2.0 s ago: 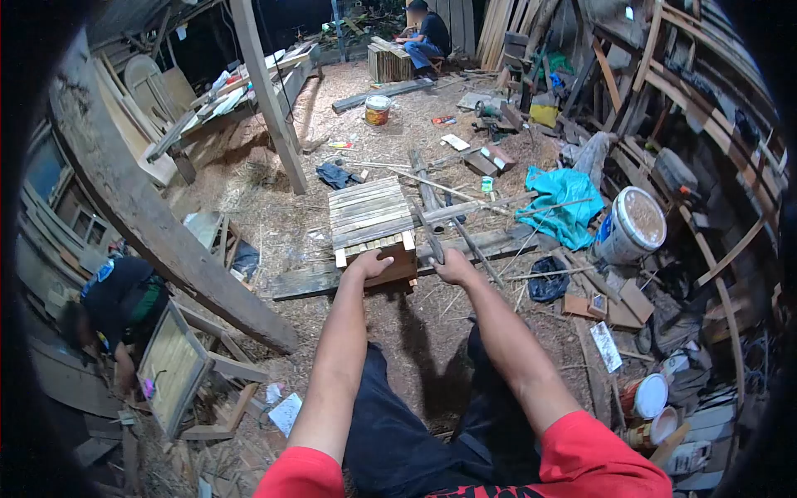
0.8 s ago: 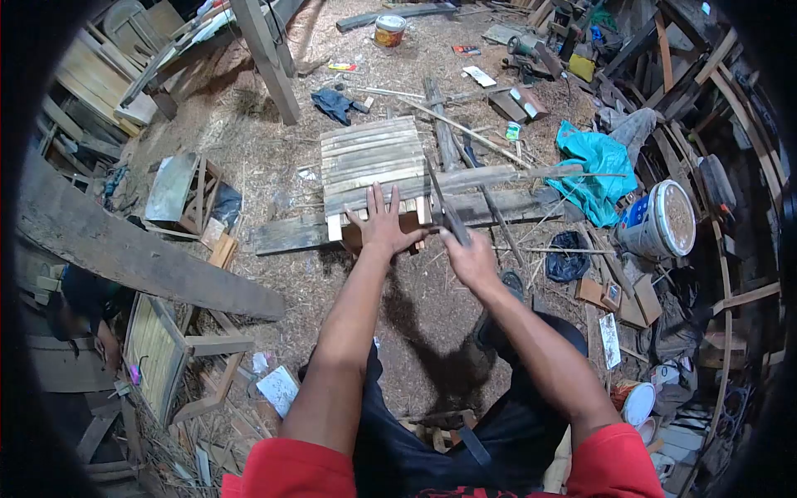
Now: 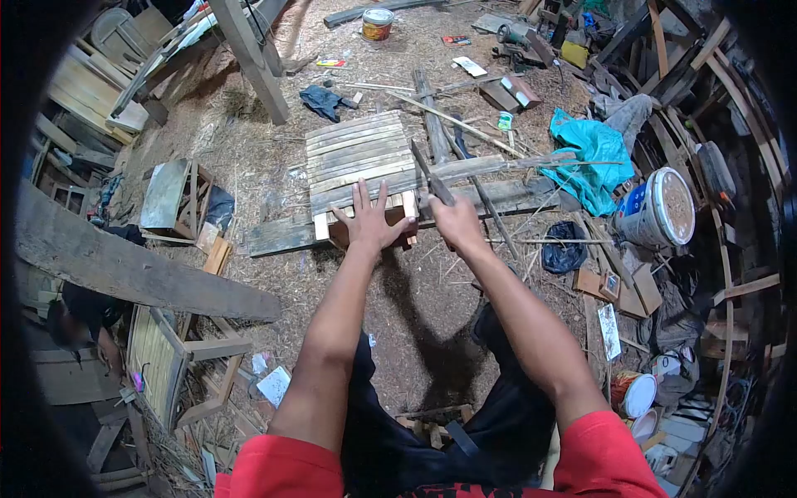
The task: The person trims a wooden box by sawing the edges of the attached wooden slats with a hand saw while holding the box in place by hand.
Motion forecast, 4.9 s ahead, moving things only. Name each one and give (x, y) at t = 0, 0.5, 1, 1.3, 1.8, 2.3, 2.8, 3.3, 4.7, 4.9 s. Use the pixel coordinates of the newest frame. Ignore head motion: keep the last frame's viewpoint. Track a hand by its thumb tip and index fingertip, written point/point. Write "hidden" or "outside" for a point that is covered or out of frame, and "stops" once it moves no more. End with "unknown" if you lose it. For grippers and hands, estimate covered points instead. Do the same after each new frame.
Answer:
hand saw: (433, 182) (431, 202) (431, 200) (435, 200) (437, 188) (435, 199) (429, 185) (427, 202) (434, 218) (427, 190)
right hand: (432, 199)/(436, 206) (425, 223)/(429, 236) (425, 220)/(431, 228) (434, 219)/(439, 235) (436, 206)/(442, 219) (431, 223)/(441, 245) (425, 205)/(430, 221) (420, 227)/(430, 243) (436, 253)/(441, 268) (430, 218)/(434, 233)

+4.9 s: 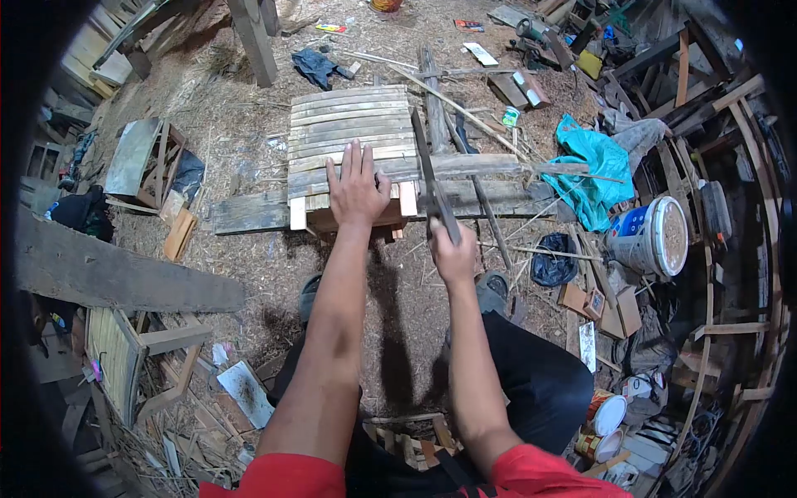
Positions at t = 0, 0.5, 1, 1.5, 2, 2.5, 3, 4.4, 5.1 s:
hand saw: (433, 187) (432, 186) (431, 185) (436, 208) (435, 223) (438, 226) (437, 224) (429, 226) (434, 203)
right hand: (434, 222)/(435, 240) (431, 223)/(434, 242) (431, 219)/(433, 237) (432, 248)/(434, 267) (432, 263)/(430, 282) (433, 265)/(432, 279) (436, 264)/(435, 281) (423, 270)/(425, 283) (434, 245)/(433, 263)

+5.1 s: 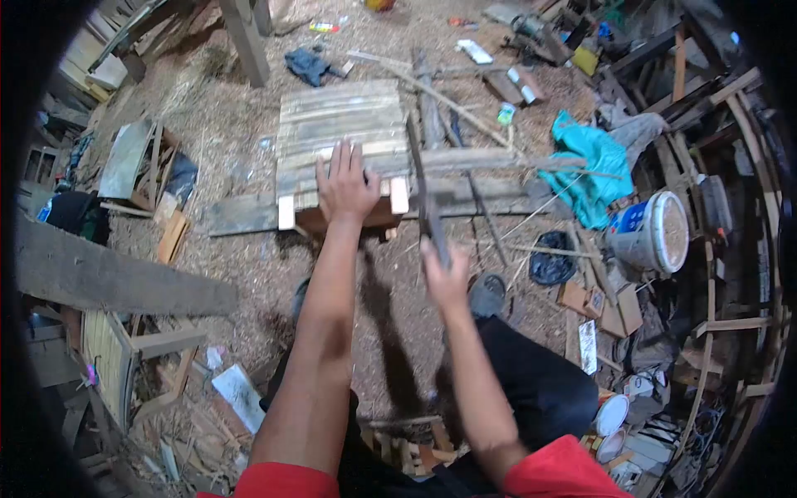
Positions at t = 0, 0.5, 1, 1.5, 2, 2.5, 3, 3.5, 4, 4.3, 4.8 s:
hand saw: (426, 199) (428, 227) (431, 226) (433, 217) (425, 202) (424, 188) (418, 171) (419, 173) (422, 196) (422, 177) (424, 176)
right hand: (426, 243)/(426, 262) (424, 271)/(427, 285) (431, 261)/(429, 278) (437, 258)/(434, 276) (431, 245)/(430, 265) (432, 221)/(430, 242) (424, 201)/(425, 224) (425, 212)/(429, 230) (424, 235)/(427, 252) (428, 209)/(429, 230) (431, 207)/(431, 229)

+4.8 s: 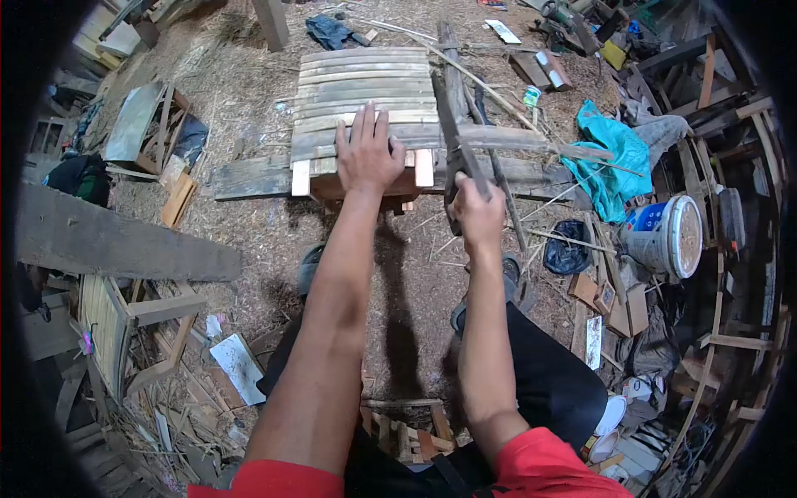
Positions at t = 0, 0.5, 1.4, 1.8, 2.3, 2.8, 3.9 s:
hand saw: (455, 143) (455, 156) (457, 166) (457, 150) (463, 171) (462, 187) (526, 162)
right hand: (460, 177)/(458, 201) (458, 192)/(460, 217) (460, 205)/(461, 228) (457, 183)/(460, 207) (465, 211)/(465, 236) (463, 221)/(464, 249) (503, 198)/(512, 194)

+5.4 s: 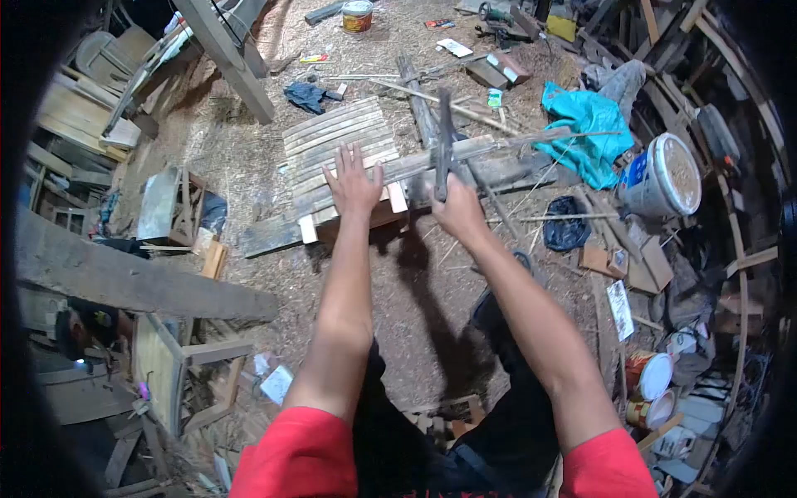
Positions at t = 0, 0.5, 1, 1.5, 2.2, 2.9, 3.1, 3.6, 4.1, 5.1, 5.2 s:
hand saw: (445, 149) (415, 188) (406, 172) (411, 167) (420, 106) (406, 109) (405, 105) (448, 101) (434, 102) stops
slatted wooden box: (344, 169) (340, 163) (339, 159) (339, 155) (339, 155) (343, 131) (342, 131) (389, 133) stops
left hand: (377, 164)/(353, 142) (369, 159)/(349, 141) (364, 159)/(351, 144) (359, 155)/(352, 144) (361, 156)/(352, 145) (317, 160)/(291, 165) (309, 156)/(282, 173) (360, 160)/(346, 184) stops
right hand: (427, 185)/(440, 190) (424, 217)/(431, 236) (417, 206)/(426, 222) (418, 197)/(427, 212) (410, 161)/(425, 150) (423, 150)/(422, 128) (426, 138)/(422, 125) (475, 135)/(474, 118) (422, 134)/(443, 128) stops

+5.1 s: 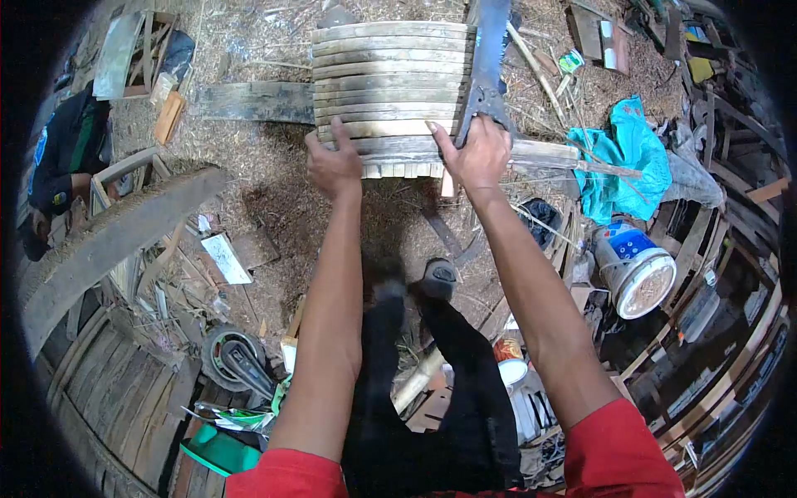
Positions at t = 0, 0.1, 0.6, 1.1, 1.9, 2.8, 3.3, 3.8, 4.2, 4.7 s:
hand saw: (486, 81) (485, 77) (491, 84) (536, 143) (485, 221) (475, 235) (483, 214) (480, 236) (486, 207) (489, 207)
slatted wooden box: (392, 100) (390, 96) (396, 122) (401, 126) (402, 142) (401, 137) (400, 136) (400, 136) (402, 137) (403, 147)
left hand: (338, 118)/(317, 132) (340, 119)/(323, 134) (363, 122)/(318, 108) (452, 126)/(434, 87) (463, 151)/(451, 111) (456, 144)/(442, 105) (462, 143)/(441, 103) (457, 140)/(441, 103) (458, 141)/(443, 105) (464, 191)/(457, 117)
right hand: (433, 128)/(469, 132) (436, 131)/(470, 136) (457, 119)/(473, 121) (505, 164)/(504, 161) (479, 234)/(475, 242) (477, 247)/(479, 260) (478, 224)/(479, 233) (475, 248)/(473, 255) (484, 220)/(479, 226) (489, 223)/(484, 210)

